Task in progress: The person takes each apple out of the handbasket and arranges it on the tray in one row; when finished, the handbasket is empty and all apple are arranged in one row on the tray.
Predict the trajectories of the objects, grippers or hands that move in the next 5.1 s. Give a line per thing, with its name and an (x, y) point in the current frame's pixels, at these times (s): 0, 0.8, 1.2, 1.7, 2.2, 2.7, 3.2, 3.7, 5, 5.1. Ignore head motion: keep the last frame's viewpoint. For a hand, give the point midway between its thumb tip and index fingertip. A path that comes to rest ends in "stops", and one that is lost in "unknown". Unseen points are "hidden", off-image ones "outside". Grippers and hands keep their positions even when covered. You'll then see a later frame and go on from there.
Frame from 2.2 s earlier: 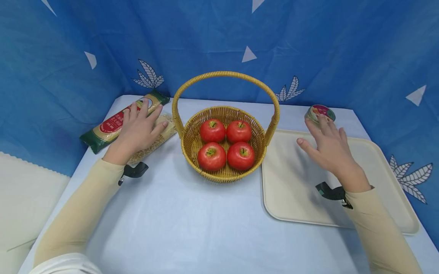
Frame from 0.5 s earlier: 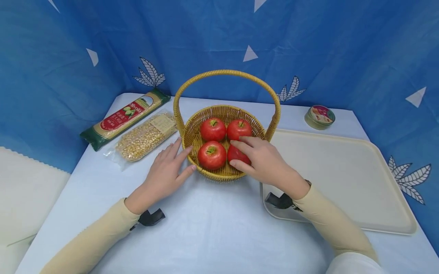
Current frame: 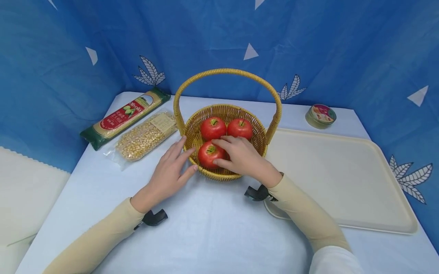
red apple: (211, 155) (205, 154) (205, 153) (206, 152) (207, 150) (213, 143) (234, 146) (270, 152) (290, 138) (288, 139)
right hand: (212, 153) (198, 154) (198, 156) unknown

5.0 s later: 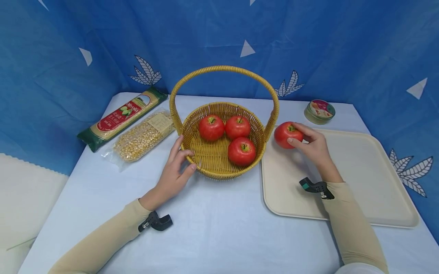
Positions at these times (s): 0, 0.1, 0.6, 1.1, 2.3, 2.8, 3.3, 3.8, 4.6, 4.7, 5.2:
right hand: (292, 129) (290, 130) (286, 133) (286, 134) (288, 133) (297, 126) (280, 138) (255, 145) (238, 147) (238, 147) (230, 151)

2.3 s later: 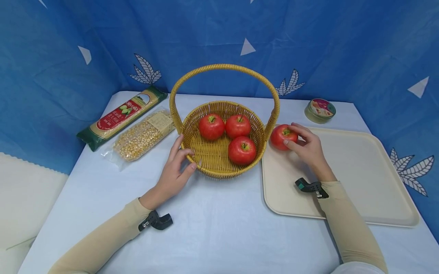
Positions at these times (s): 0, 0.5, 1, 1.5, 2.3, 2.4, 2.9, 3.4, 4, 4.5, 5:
red apple: (242, 150) (242, 150) (242, 150) (242, 150) (241, 151) (241, 151) (235, 153) (232, 154) stops
right hand: (288, 132) (298, 125) (281, 137) (255, 144) (238, 146) (238, 146) (230, 150) (224, 153) (222, 158) stops

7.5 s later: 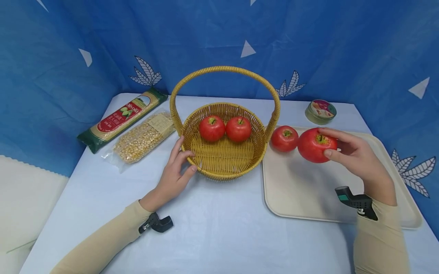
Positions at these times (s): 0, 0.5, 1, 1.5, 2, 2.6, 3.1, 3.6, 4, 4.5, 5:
right hand: (323, 141) (328, 133) (325, 131) (321, 134) (323, 137) (323, 138) (325, 137) (326, 136) (332, 133) (329, 128) (286, 140)

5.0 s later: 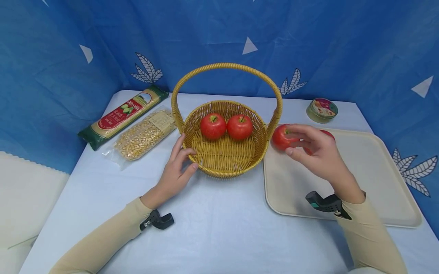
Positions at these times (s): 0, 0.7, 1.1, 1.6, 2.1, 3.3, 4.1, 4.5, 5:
red apple: (240, 127) (240, 127) (238, 127) (237, 127) (235, 131) (230, 144) (230, 144) (230, 144) (240, 142)
right hand: (288, 138) (245, 124) (242, 120) (239, 122) (233, 129) (223, 140) (224, 140) (224, 138) (235, 136)

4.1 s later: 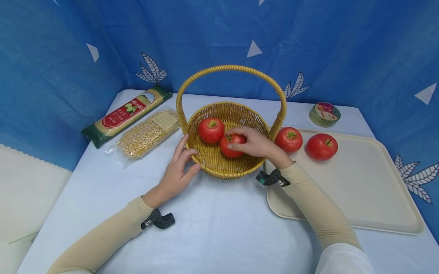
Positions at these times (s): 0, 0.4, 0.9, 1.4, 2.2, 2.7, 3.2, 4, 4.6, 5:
red apple: (233, 145) (233, 145) (243, 143) (282, 150) (360, 144) (359, 147) (350, 149) (343, 149) stops
right hand: (227, 141) (227, 140) (238, 137) (282, 145) (371, 132) (367, 136) (358, 139) (351, 141) (353, 140) (358, 139)

